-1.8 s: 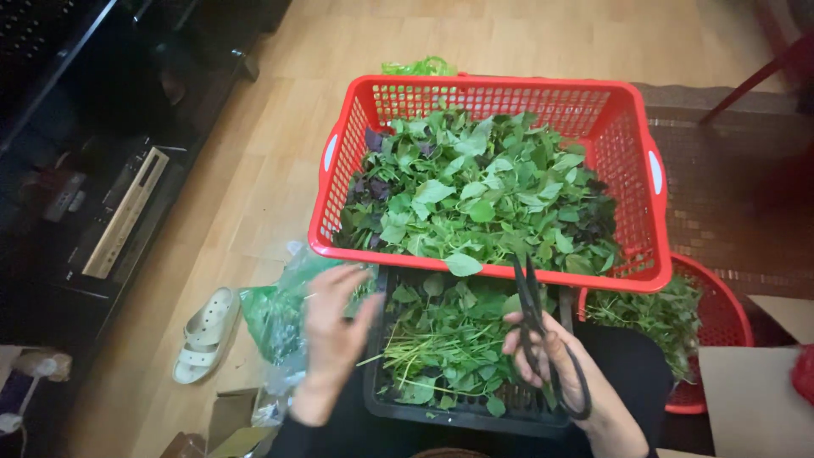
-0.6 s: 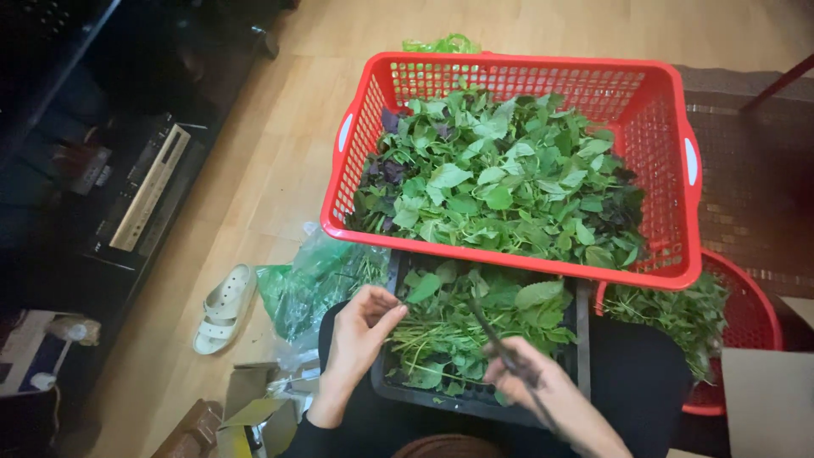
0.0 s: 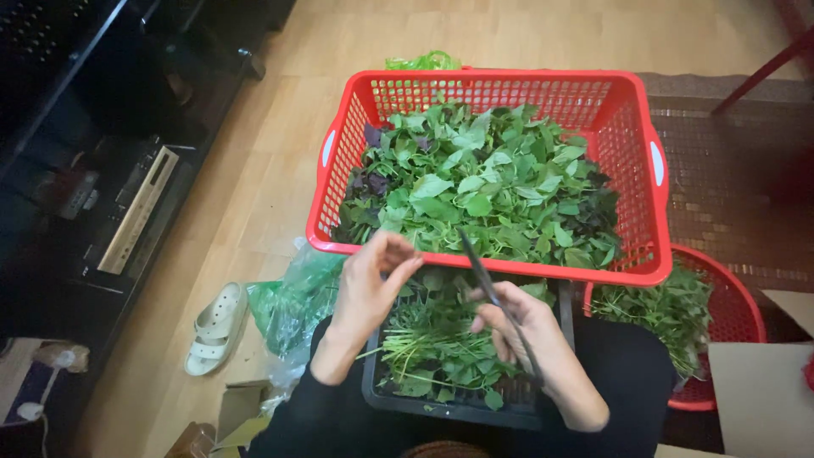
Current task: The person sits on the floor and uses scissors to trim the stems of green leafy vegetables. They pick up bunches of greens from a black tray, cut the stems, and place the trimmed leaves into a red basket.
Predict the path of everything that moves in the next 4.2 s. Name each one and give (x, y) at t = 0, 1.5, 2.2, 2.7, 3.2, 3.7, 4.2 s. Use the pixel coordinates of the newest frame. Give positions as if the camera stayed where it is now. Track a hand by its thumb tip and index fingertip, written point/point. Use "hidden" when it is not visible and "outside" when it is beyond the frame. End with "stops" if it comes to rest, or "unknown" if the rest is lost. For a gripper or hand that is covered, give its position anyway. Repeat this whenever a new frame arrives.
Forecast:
black scissors: (499, 305) (506, 307) (470, 332) (504, 321) (516, 317) (513, 315) (554, 347)
left hand: (421, 267)/(413, 258) (418, 263)/(419, 263) (412, 271)/(412, 276) (342, 272)/(343, 272) (284, 338)/(288, 331) (302, 386)/(302, 377) (405, 364)/(396, 353)
right hand: (481, 309)/(471, 299) (487, 321)/(484, 300) (451, 346)/(451, 330) (504, 308)/(477, 302) (552, 300)/(489, 304) (534, 303)/(486, 306) (575, 343)/(522, 330)

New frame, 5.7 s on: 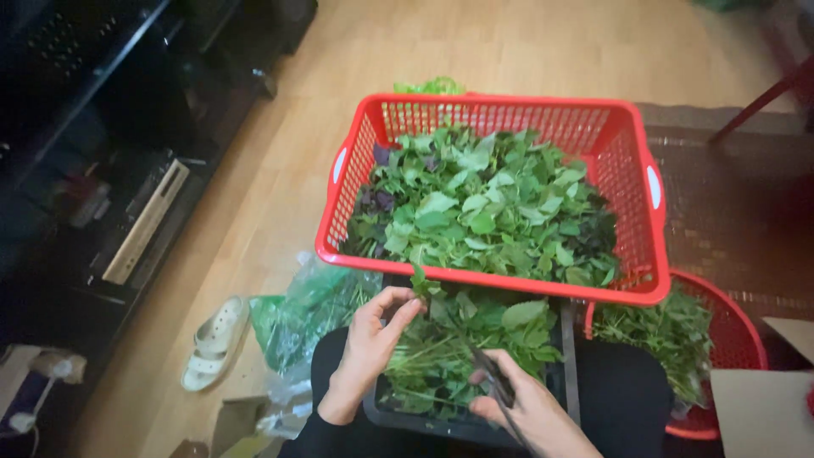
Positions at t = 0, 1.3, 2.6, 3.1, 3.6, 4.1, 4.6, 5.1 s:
black scissors: (493, 379) (567, 363) (500, 301) (540, 310) (552, 332) (544, 344) (505, 394) (485, 342)
thin green sprig: hidden (442, 393) (461, 257) hidden hidden hidden hidden hidden
leafy green stem: hidden hidden hidden hidden hidden (444, 345) (440, 319) (437, 297)
left hand: (417, 305)/(419, 305) (412, 372)/(414, 365) (446, 270)/(444, 267) (348, 299)/(345, 293) (374, 350)/(374, 340) (418, 357)/(412, 358) (394, 364)/(397, 364) (381, 357)/(384, 362)
right hand: (468, 399)/(472, 368) (585, 364)/(533, 344) (499, 295)/(466, 299) (552, 299)/(508, 292) (574, 331)/(517, 320) (559, 340)/(510, 329) (499, 370)/(471, 390) (483, 351)/(454, 336)

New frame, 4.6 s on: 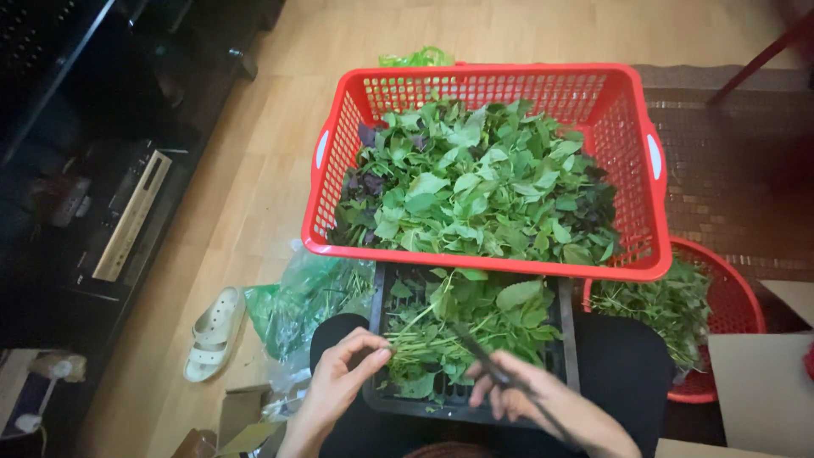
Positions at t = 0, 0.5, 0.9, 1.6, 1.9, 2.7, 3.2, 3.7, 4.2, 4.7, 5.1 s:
black scissors: (502, 378) (479, 328) (491, 282) (548, 337) (542, 347) (518, 366) (536, 362) (547, 377) (512, 385) (475, 292) (478, 287)
leafy green stem: (432, 305) (428, 282) (416, 244) (274, 347) hidden hidden hidden hidden hidden hidden hidden
broad-leaved green stem: hidden hidden hidden hidden hidden hidden (463, 333) (466, 304) (459, 287) (436, 237) (435, 231)
left hand: (387, 354)/(390, 354) (373, 347)/(377, 352) (370, 280)/(376, 286) (267, 366)/(274, 371) (342, 352)/(339, 339) (368, 350)/(368, 346) (441, 350)/(434, 341) (419, 343)/(422, 336) (395, 322)/(403, 301) (389, 264)/(396, 241) (387, 266)/(396, 244)
right hand: (495, 354)/(467, 375) (477, 339)/(447, 323) (487, 282)/(459, 287) (566, 334)/(511, 323) (561, 345)/(505, 336) (517, 372)/(486, 357) (536, 363)/(504, 352) (561, 391)/(507, 369) (485, 419)/(488, 365) (452, 301)/(448, 298) (487, 273)/(438, 285)

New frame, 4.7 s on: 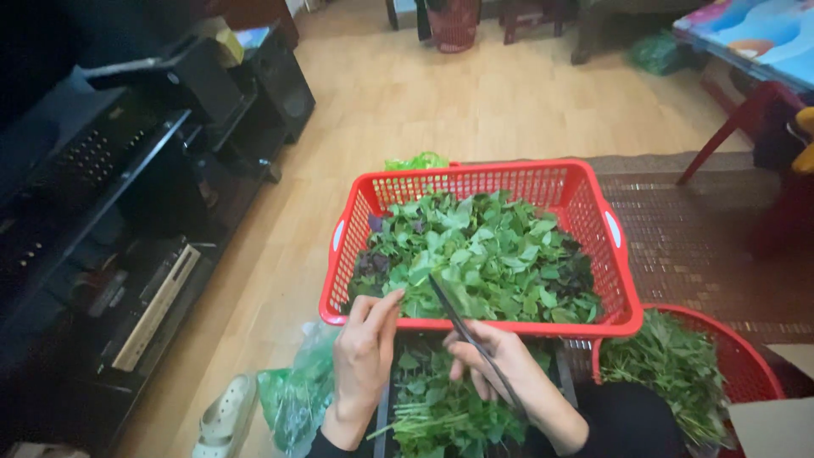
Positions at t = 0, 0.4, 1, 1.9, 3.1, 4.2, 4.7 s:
black scissors: (471, 338) (471, 332) (532, 365) (558, 389) (562, 394) (557, 400) (554, 417)
broad-leaved green stem: (432, 288) (432, 284) (290, 400) hidden hidden hidden hidden
long branching leafy stalk: hidden hidden hidden hidden hidden (442, 409) (468, 375)
left hand: (396, 312)/(401, 292) (394, 314)/(401, 296) (275, 427)/(276, 419) (439, 419)/(433, 415) (419, 414)/(420, 411) (400, 405)/(395, 395) (437, 420)/(434, 417)
right hand: (451, 347)/(448, 346) (476, 318)/(439, 334) (558, 353)/(496, 360) (568, 389)/(522, 378) (557, 395)/(526, 381) (549, 407)/(524, 388) (549, 432)/(522, 418)

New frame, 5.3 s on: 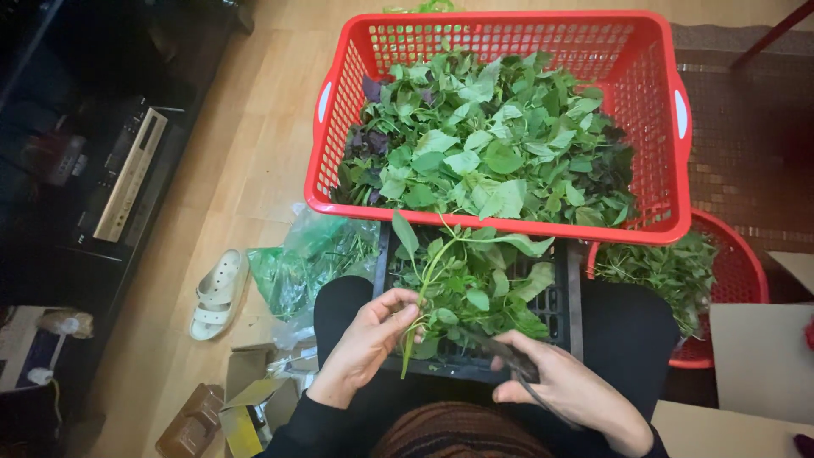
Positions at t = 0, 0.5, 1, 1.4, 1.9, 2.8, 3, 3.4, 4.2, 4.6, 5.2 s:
black scissors: (519, 364) (492, 374) (481, 287) (492, 258) (497, 238) (501, 248) (500, 251) (502, 257) (482, 231) (497, 222) (487, 240)
long branching leafy stalk: (435, 261) (426, 228) (464, 155) (465, 131) (464, 142) (494, 144) (495, 147) (484, 145) (461, 133) (458, 143) (420, 170)
left hand: (415, 310)/(419, 303) (405, 284)/(408, 276) (448, 202)/(446, 192) (449, 177)/(447, 171) (444, 196)/(445, 173) (452, 208)/(461, 180) (453, 208)/(460, 180) (446, 206)/(453, 176) (427, 198)/(430, 174) (422, 208)/(426, 184) (397, 222)/(401, 198)
right hand: (490, 397)/(492, 365) (466, 413)/(462, 364) (457, 290)/(457, 272) (481, 253)/(463, 260) (488, 240)/(459, 237) (481, 247)/(472, 241) (480, 248)/(471, 245) (486, 256)/(474, 244) (508, 188)/(447, 218) (524, 193)/(449, 221) (521, 211)/(430, 236)

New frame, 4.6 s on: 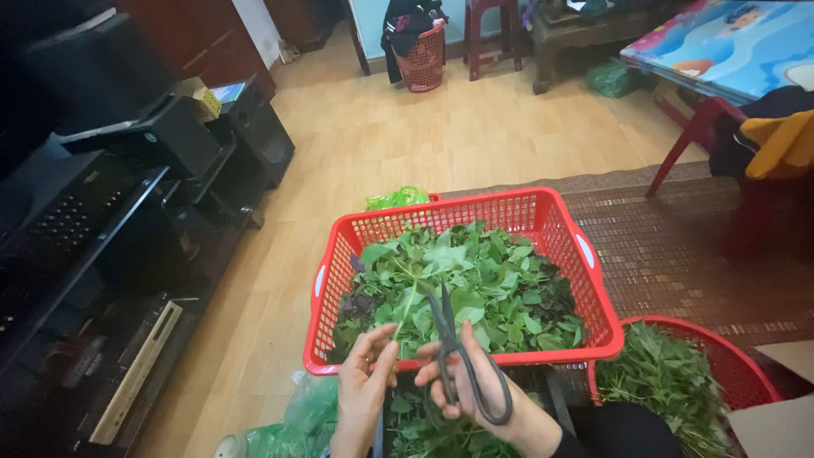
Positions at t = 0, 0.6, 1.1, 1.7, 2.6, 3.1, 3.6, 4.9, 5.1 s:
black scissors: (455, 349) (448, 364) (458, 357) (567, 407) (577, 425) (573, 425) (572, 426) (565, 423) (562, 424)
long branching leafy stalk: (412, 293) (390, 316) (375, 373) outside hidden hidden hidden hidden hidden
handful of trimmed leaves: hidden hidden hidden hidden (442, 295) (469, 321) (420, 284) (417, 304) (422, 283)
left hand: (394, 346)/(396, 327) (378, 362)/(381, 342) (368, 380)/(378, 360) outside (437, 308)/(437, 286) (467, 340)/(468, 289) (419, 294)/(413, 280) (417, 313)/(413, 298) (424, 300)/(419, 282)
right hand: (469, 322)/(419, 354) (466, 336)/(405, 369) (458, 329)/(428, 360) (585, 395)/(529, 405) (591, 428)/(540, 425) (584, 433)/(536, 427) (581, 432)/(536, 426) (564, 432)/(527, 425) (559, 430)/(524, 423)

